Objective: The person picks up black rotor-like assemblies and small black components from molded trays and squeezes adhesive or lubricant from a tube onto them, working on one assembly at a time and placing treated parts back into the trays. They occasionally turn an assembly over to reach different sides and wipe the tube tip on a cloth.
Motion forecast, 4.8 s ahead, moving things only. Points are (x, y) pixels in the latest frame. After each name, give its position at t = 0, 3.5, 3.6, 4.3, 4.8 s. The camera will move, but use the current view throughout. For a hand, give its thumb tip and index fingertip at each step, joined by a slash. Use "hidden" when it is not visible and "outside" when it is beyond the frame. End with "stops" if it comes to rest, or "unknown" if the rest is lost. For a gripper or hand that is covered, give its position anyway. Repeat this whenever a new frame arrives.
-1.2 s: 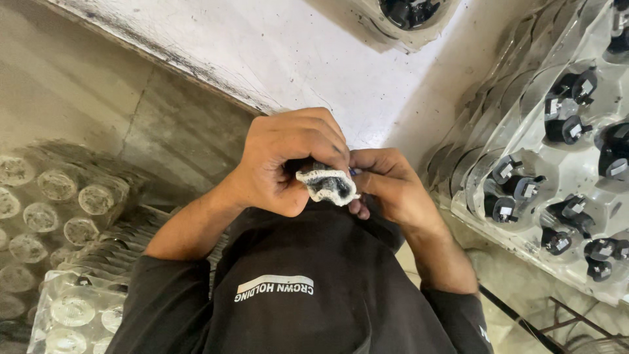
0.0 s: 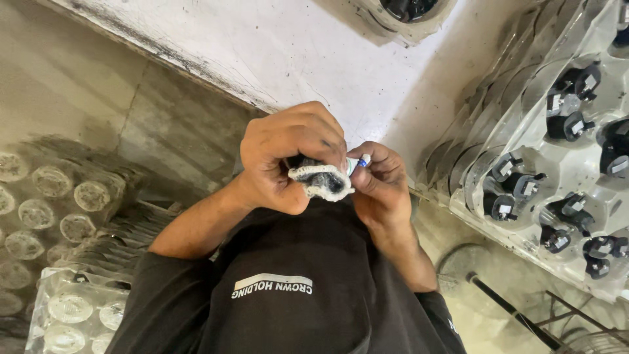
white and blue adhesive tube: (357, 163) (399, 109) (395, 112) (411, 192) (401, 193)
black rotor assembly: hidden hidden outside (339, 142) (345, 154)
right hand: (358, 172)/(352, 158) (402, 113)/(414, 97) (396, 119)/(409, 103) (413, 196)/(434, 196) (406, 193)/(420, 200)

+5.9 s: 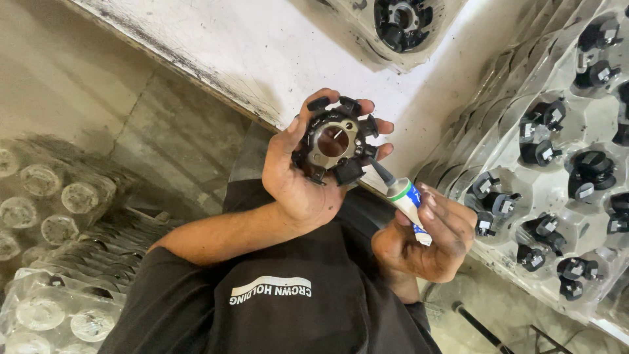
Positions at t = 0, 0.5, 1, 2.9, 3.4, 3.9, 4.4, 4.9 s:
white and blue adhesive tube: (407, 201) (390, 185) (386, 182) (463, 251) (478, 251) (445, 247) (441, 241) (453, 243)
black rotor assembly: hidden hidden hidden hidden (457, 138) (448, 186) (447, 174) (428, 161)
left hand: (293, 120)/(333, 104) (301, 110)/(343, 99) (302, 103)/(346, 97) unknown
right hand: (404, 203)/(425, 212) (394, 188)/(404, 194) (394, 187)/(401, 189) (464, 254)/(482, 265) (474, 257)/(496, 268) (443, 242)/(459, 260) (441, 237)/(456, 252) (447, 239)/(468, 252)

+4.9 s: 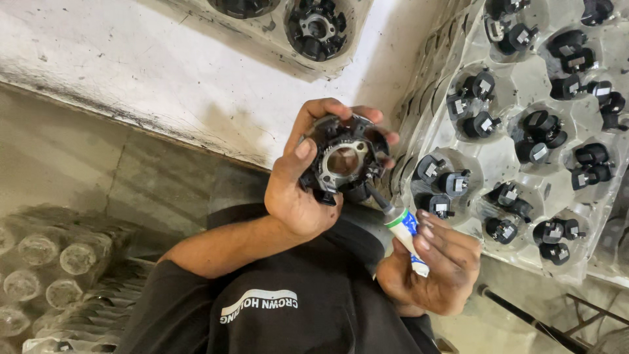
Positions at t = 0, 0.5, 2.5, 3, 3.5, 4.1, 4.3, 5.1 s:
white and blue adhesive tube: (406, 232) (402, 222) (437, 237) (467, 244) (424, 224) (411, 234) (408, 231) (412, 225)
black rotor assembly: hidden hidden hidden hidden (353, 105) (385, 167) (385, 168) (375, 152)
right hand: (400, 229)/(421, 238) (393, 222)/(417, 234) (432, 239)/(453, 250) (463, 248)/(485, 271) (416, 237)/(448, 254) (400, 236)/(429, 259) (401, 237)/(426, 254) (403, 235)/(430, 248)

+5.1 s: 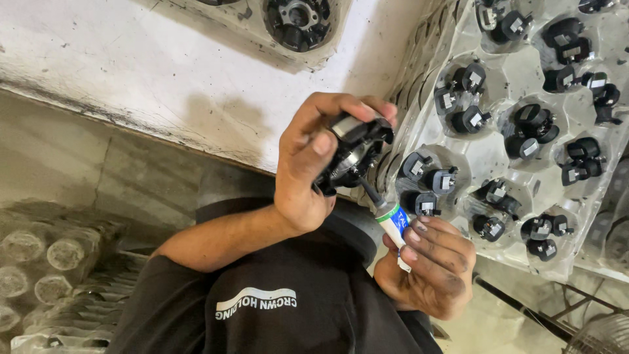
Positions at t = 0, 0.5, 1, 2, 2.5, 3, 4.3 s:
white and blue adhesive tube: (395, 225) (401, 217) (399, 217) (431, 220) (414, 238) (419, 224) (397, 232)
left hand: (325, 137)/(359, 122) (313, 130)/(354, 123) (311, 129)/(356, 122) unknown
right hand: (386, 236)/(413, 249) (397, 223)/(421, 246) (391, 219)/(419, 243) (422, 221)/(446, 241) (411, 239)/(426, 255) (415, 224)/(432, 245) (400, 233)/(415, 251)

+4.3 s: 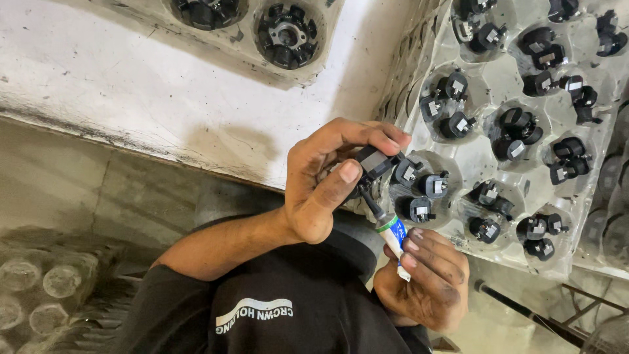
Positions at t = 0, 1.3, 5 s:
white and blue adhesive tube: (394, 237) (397, 226) (438, 248)
black rotor assembly: (366, 169) (345, 160) hidden
left hand: (351, 167)/(381, 150) (313, 135)/(350, 129) unknown
right hand: (398, 238)/(413, 255) (394, 229)/(416, 251) (435, 254)/(460, 266)

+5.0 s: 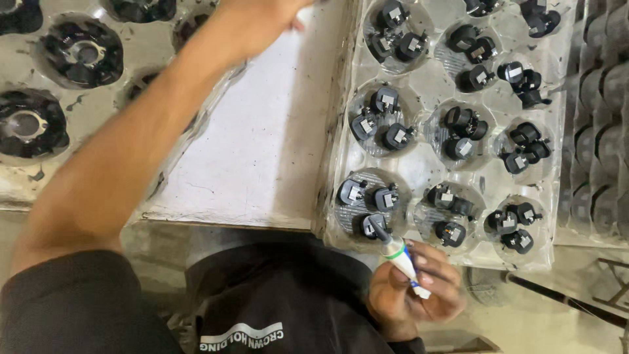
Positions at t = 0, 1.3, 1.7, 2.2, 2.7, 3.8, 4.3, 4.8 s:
white and blue adhesive tube: (402, 262) (346, 270) (348, 268) (352, 254) (348, 252) (363, 239) (352, 246) (350, 244)
black rotor assembly: hidden (270, 230) (269, 219) (272, 205) (279, 203) hidden hidden hidden
clear molded tray of rotor assemblies: hidden (64, 170) (64, 170) (64, 170) (64, 170) (64, 170) (64, 170) (67, 140)
right hand: (399, 268)/(427, 277) (348, 272)/(364, 285) (347, 270)/(365, 283) (348, 259)/(370, 272) (350, 253)/(367, 267) (358, 244)/(373, 253) (344, 252)/(359, 260) (344, 252)/(358, 260)

